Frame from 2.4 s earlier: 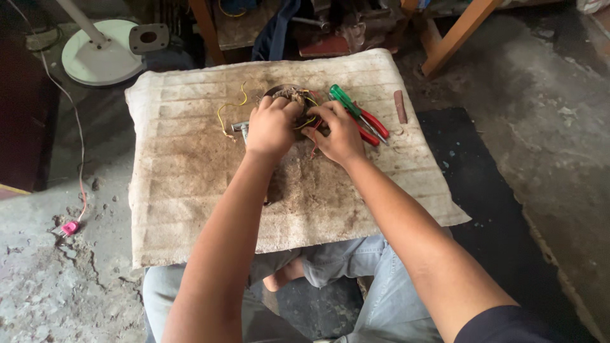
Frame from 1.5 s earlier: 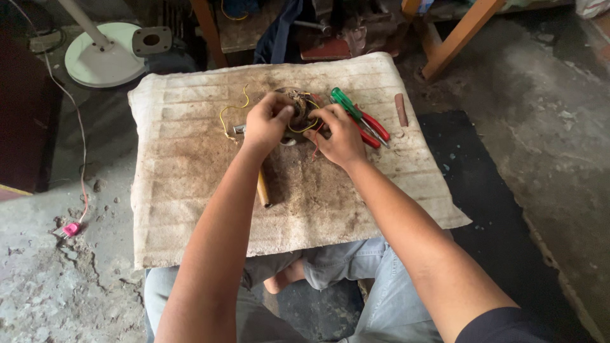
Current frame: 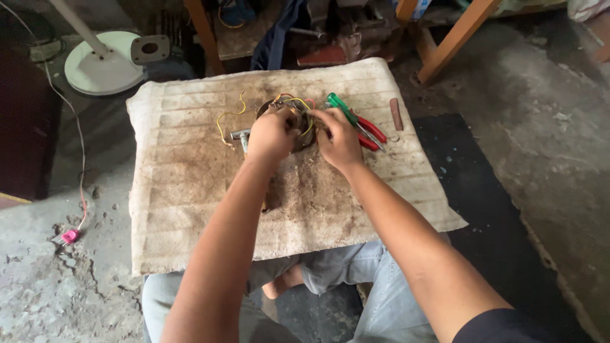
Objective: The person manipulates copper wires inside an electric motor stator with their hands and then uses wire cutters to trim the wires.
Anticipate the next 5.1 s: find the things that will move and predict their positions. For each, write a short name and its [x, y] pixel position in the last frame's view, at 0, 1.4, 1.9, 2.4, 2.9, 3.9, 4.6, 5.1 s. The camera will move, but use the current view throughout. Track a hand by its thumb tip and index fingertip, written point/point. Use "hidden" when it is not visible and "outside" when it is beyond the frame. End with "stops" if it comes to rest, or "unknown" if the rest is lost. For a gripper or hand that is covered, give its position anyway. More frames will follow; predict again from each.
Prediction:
right hand: [321, 131]/[310, 110] [305, 134]/[306, 121] [306, 133]/[303, 118] [306, 134]/[306, 119] [306, 135]/[307, 124] [306, 135]/[306, 123] [309, 134]/[307, 126] [310, 132]/[308, 119]

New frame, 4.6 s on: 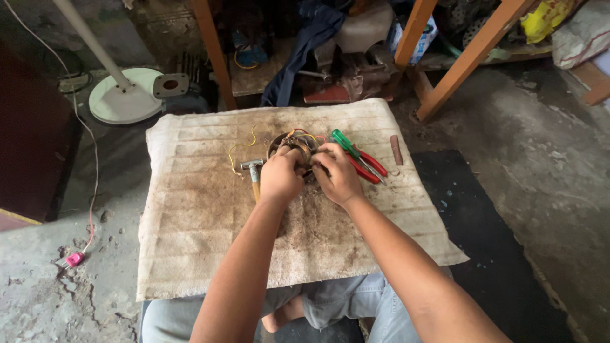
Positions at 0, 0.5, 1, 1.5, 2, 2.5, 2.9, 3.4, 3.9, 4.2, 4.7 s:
left hand: [300, 171]/[300, 163] [299, 171]/[299, 163] [298, 170]/[299, 164] [298, 170]/[299, 162] [299, 170]/[300, 162] [300, 169]/[301, 161] [300, 167]/[302, 160] [299, 166]/[303, 157] [300, 165]/[303, 154] [300, 165]/[303, 156] [304, 155]/[302, 155]

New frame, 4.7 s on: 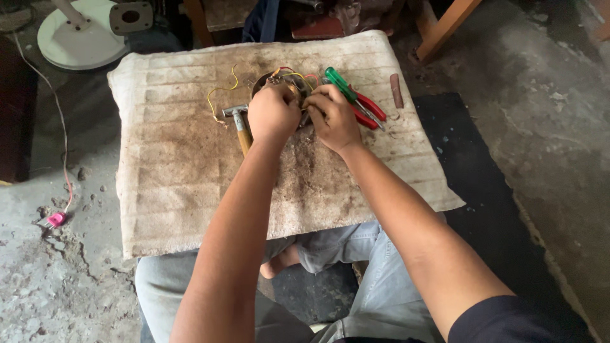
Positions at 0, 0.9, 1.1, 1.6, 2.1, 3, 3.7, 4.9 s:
left hand: [293, 101]/[291, 102] [291, 91]/[285, 93] [294, 91]/[288, 92] [296, 101]/[296, 97] [292, 89]/[289, 91] [301, 103]/[293, 98] [293, 114]/[289, 109] [296, 103]/[293, 97]
right hand: [311, 107]/[308, 101] [310, 108]/[309, 101] [310, 108]/[308, 101] [310, 106]/[308, 101] [310, 107]/[308, 102] [310, 106]/[308, 102] [304, 101]/[308, 95] [306, 94]/[309, 96]

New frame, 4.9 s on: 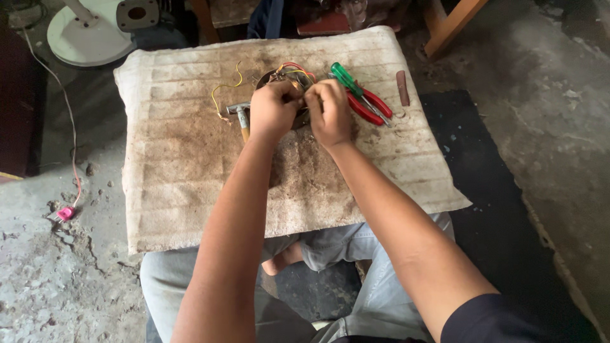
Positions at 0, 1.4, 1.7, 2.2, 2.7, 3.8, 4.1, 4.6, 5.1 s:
left hand: [299, 102]/[296, 96] [291, 89]/[290, 87] [296, 103]/[297, 94] [294, 99]/[296, 91] [289, 95]/[286, 86] [295, 96]/[289, 97] [297, 102]/[296, 95] [299, 107]/[294, 97] [291, 102]/[287, 83]

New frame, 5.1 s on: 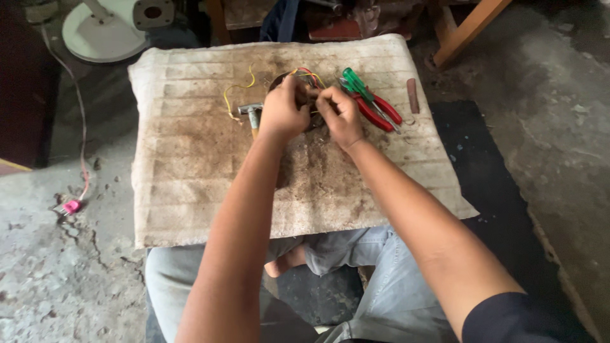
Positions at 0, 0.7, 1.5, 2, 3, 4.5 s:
left hand: [304, 103]/[301, 85] [301, 106]/[293, 77] [307, 93]/[302, 91] [304, 90]/[298, 87] [286, 94]/[291, 88] [296, 94]/[290, 95]
right hand: [317, 100]/[316, 102] [317, 88]/[316, 94] [327, 98]/[327, 91] [325, 105]/[316, 93] [323, 101]/[317, 93] [318, 110]/[313, 104]

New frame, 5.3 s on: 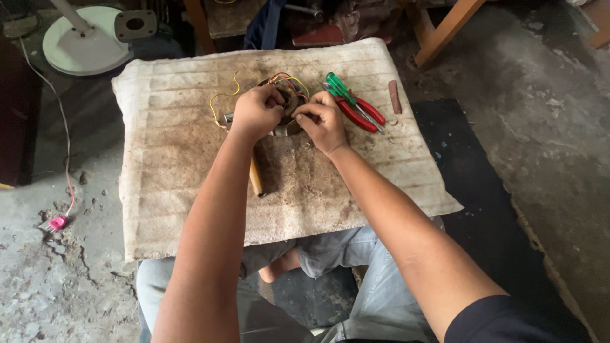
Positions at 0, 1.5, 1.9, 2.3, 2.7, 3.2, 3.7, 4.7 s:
left hand: [279, 109]/[279, 101] [284, 87]/[281, 104] [287, 107]/[281, 106] [259, 85]/[259, 93] [283, 106]/[279, 88] [281, 105]/[280, 101] [281, 97]/[284, 89] [287, 104]/[285, 99]

